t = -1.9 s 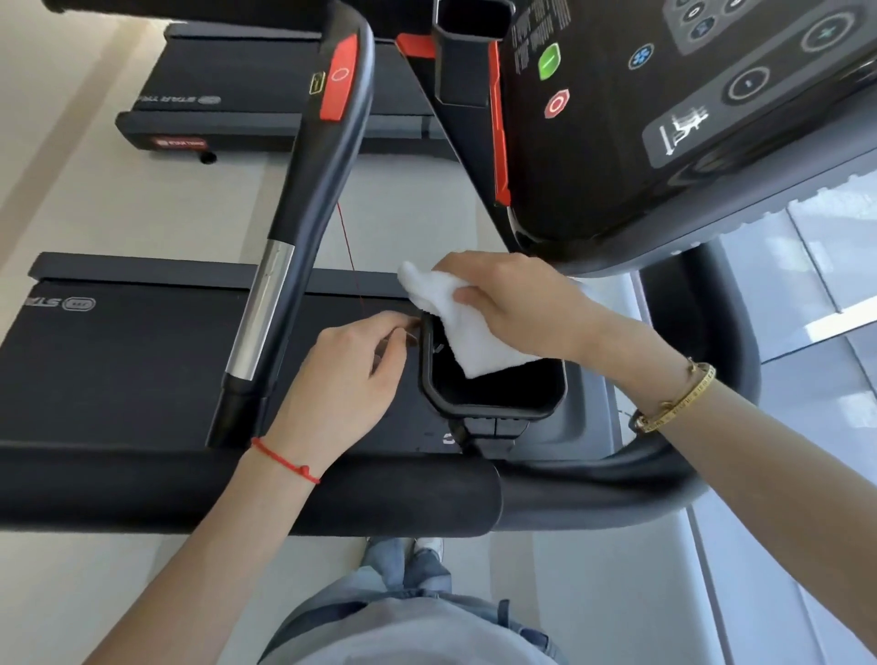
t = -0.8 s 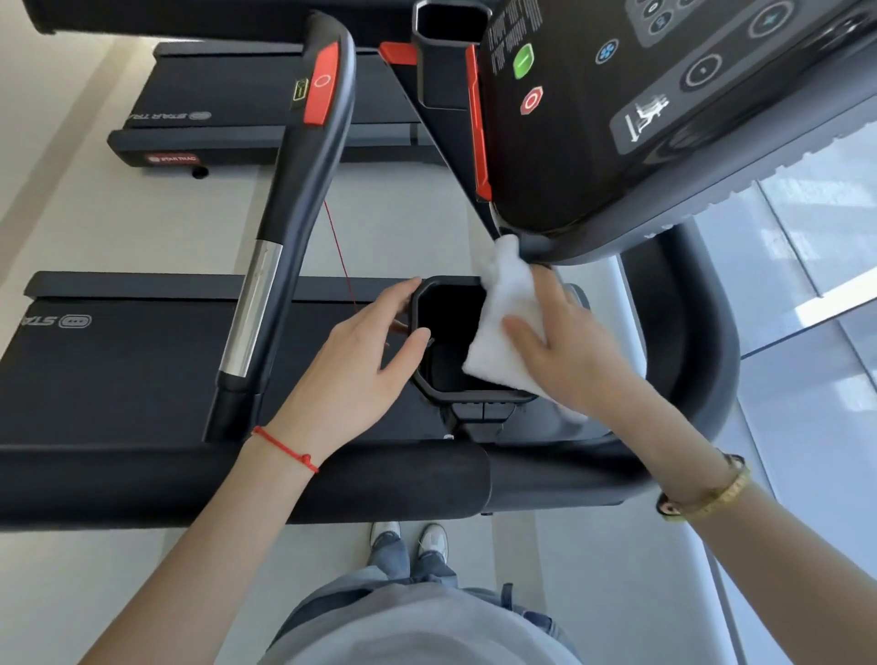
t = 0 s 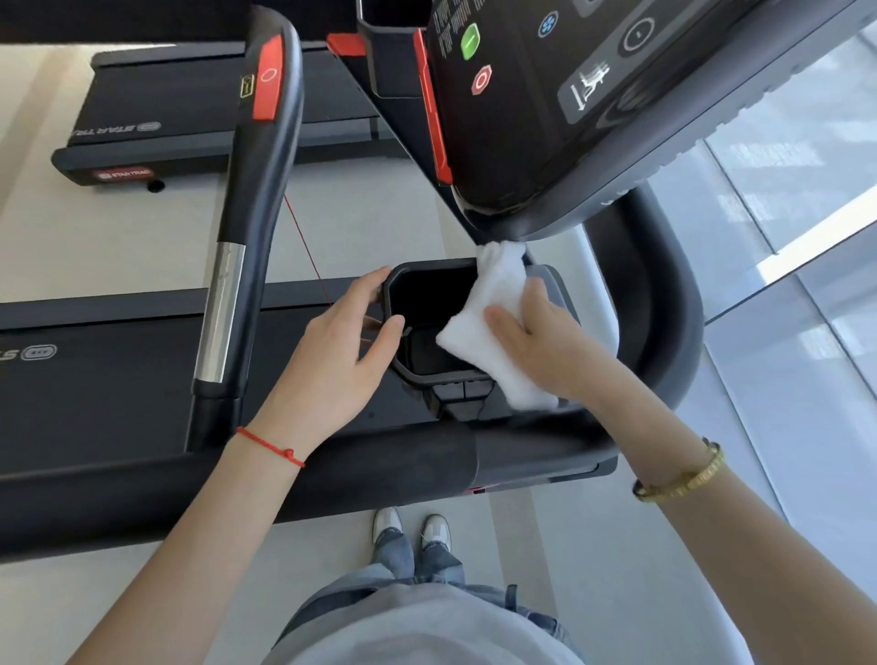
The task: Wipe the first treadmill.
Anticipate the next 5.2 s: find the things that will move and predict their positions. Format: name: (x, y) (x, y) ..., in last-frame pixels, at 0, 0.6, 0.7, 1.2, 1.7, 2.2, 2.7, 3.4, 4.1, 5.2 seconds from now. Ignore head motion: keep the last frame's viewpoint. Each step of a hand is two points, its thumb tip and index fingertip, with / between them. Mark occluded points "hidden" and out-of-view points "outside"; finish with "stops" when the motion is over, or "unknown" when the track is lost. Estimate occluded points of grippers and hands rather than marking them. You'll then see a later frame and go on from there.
white cleaning cloth: (496, 322) (438, 358) (403, 361) (420, 341) (387, 356) (461, 302) (434, 329) (447, 314) (440, 343) (435, 349)
left hand: (398, 318)/(393, 264) (353, 296)/(377, 276) (332, 289)/(358, 277) (298, 290)/(319, 270) (318, 298)/(335, 274) (356, 276)/(371, 247) (378, 295)/(392, 264) (392, 312)/(393, 260) (389, 314)/(386, 259) (392, 317)/(393, 257)
right hand: (490, 309)/(514, 320) (428, 378)/(427, 316) (386, 380)/(386, 313) (377, 369)/(353, 311) (391, 378)/(384, 320) (471, 319)/(458, 286) (438, 310)/(415, 298) (511, 347)/(429, 351) (458, 360)/(415, 342) (425, 360)/(418, 334)

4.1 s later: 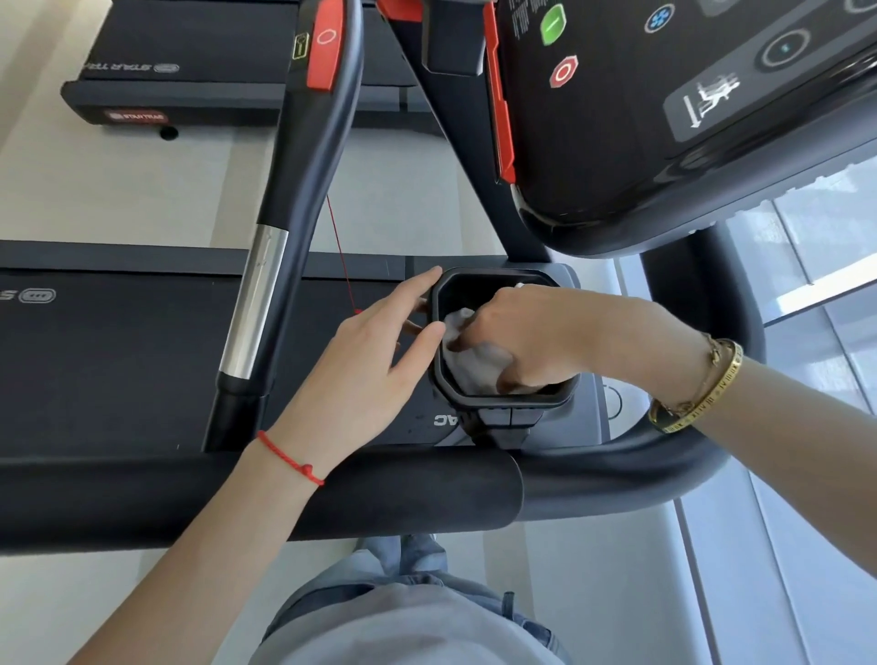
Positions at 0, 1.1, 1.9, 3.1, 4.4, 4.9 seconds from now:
white cleaning cloth: (480, 357) (475, 363) (475, 362) (561, 326) (510, 298) (544, 322)
right hand: (498, 377)/(451, 352) (464, 374)/(457, 344) (473, 367)/(467, 364) (592, 346)/(603, 292) (518, 314)/(527, 248) (542, 334)/(578, 278)

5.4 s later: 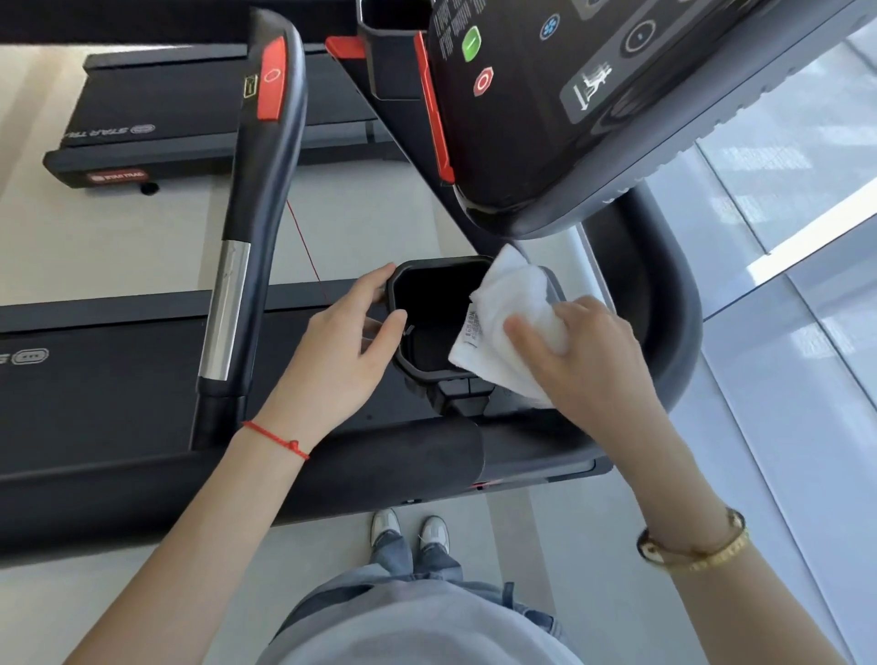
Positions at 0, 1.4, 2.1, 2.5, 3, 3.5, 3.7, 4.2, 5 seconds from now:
white cleaning cloth: (510, 322) (438, 274) (480, 284) (495, 290) (447, 350) (367, 319) (367, 326) (380, 374) (504, 450)
left hand: (397, 313)/(394, 260) (402, 314)/(386, 262) (399, 313)/(397, 276) (398, 313)/(393, 280) (366, 323)/(383, 288) (319, 345)/(339, 317) (316, 358)/(328, 321) (328, 402)/(351, 394) (351, 454)/(358, 432)
right hand: (514, 317)/(558, 355) (457, 283)/(458, 234) (482, 291)/(499, 255) (489, 280)/(519, 298) (450, 372)/(452, 317) (372, 338)/(370, 286) (372, 335)/(373, 284) (369, 378)/(369, 336) (481, 485)/(497, 414)

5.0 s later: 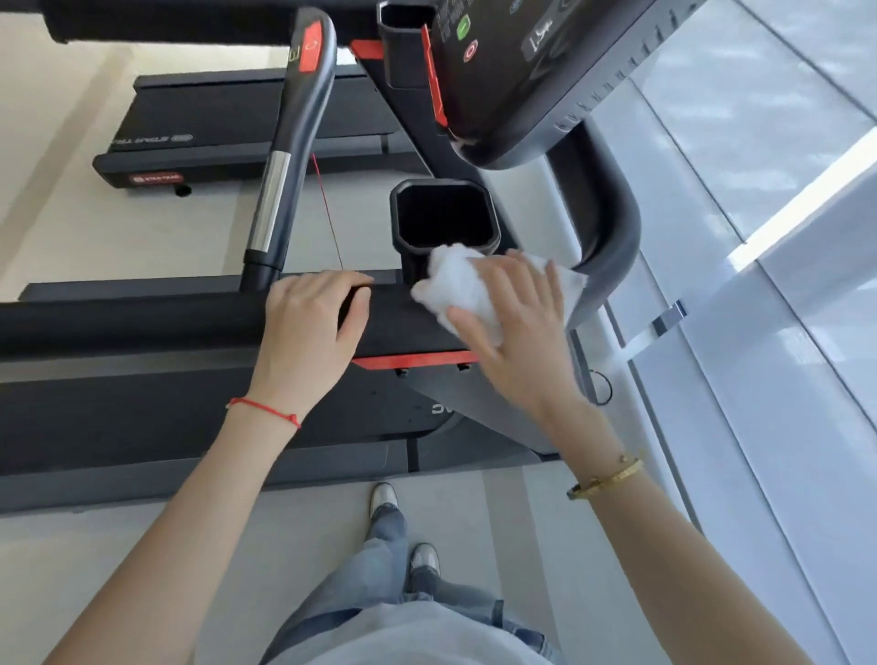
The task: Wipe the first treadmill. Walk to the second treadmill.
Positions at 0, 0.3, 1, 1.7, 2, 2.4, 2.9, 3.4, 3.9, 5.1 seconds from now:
white cleaning cloth: (473, 288) (443, 311) (217, 312) outside outside outside outside outside outside outside
left hand: (359, 291)/(365, 286) (333, 298)/(341, 284) (108, 294)/(128, 295) outside outside outside outside outside outside outside
right hand: (454, 303)/(470, 270) (442, 311)/(440, 272) (187, 312)/(201, 270) outside outside outside outside outside outside outside

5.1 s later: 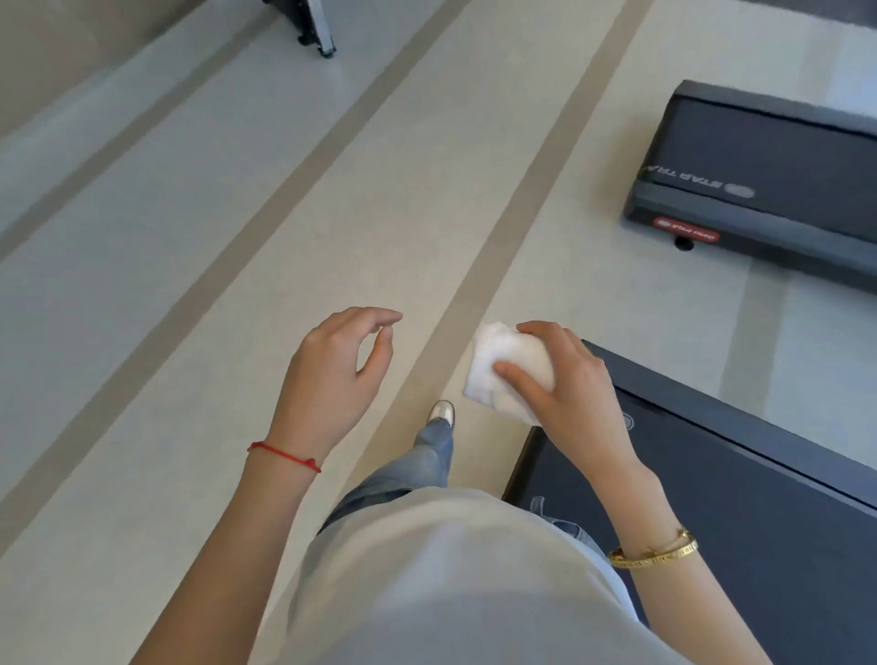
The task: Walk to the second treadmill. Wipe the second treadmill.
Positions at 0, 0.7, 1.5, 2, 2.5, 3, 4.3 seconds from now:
white cleaning cloth: (511, 370) (625, 152) outside outside outside outside outside
left hand: (380, 333)/(394, 321) (566, 78)/(576, 85) outside/(871, 6) outside outside outside outside
right hand: (503, 361)/(519, 335) (623, 138)/(646, 136) outside outside outside outside outside

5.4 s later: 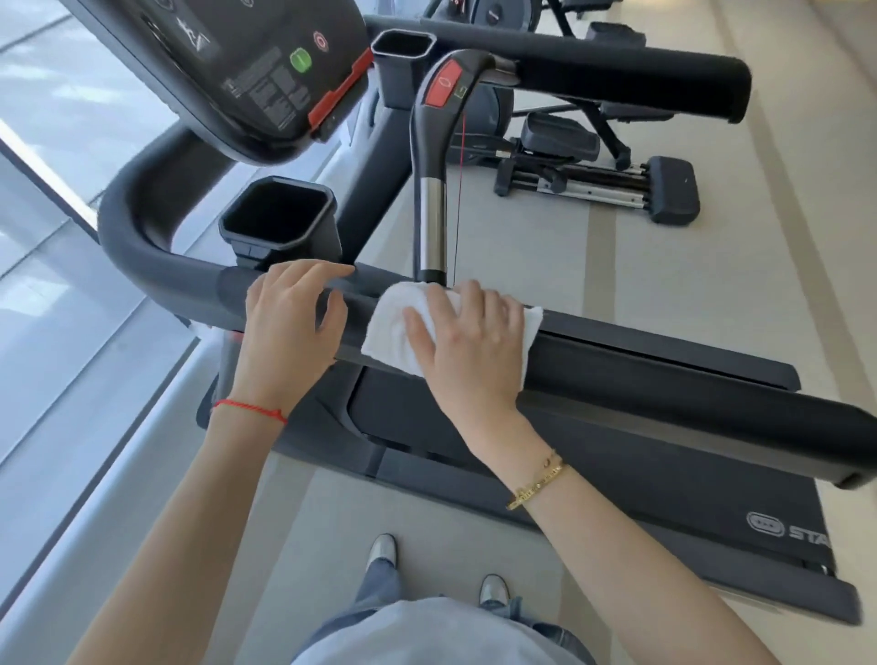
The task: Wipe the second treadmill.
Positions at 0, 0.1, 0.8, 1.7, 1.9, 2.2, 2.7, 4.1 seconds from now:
white cleaning cloth: (432, 329) (378, 317) (381, 320) (607, 372) (717, 394) (759, 393) (761, 393) (783, 400)
left hand: (329, 294)/(347, 274) (302, 290)/(325, 274) (293, 299)/(317, 288) (533, 341)/(548, 345) (573, 344)/(583, 349) (640, 354)/(619, 373) (663, 351)/(638, 392) (679, 356)/(662, 400)
right hand: (421, 302)/(443, 297) (362, 292)/(389, 283) (377, 293)/(403, 290) (609, 351)/(624, 341) (734, 368)/(741, 366) (784, 368)/(789, 386) (768, 365)/(779, 403) (793, 375)/(793, 400)

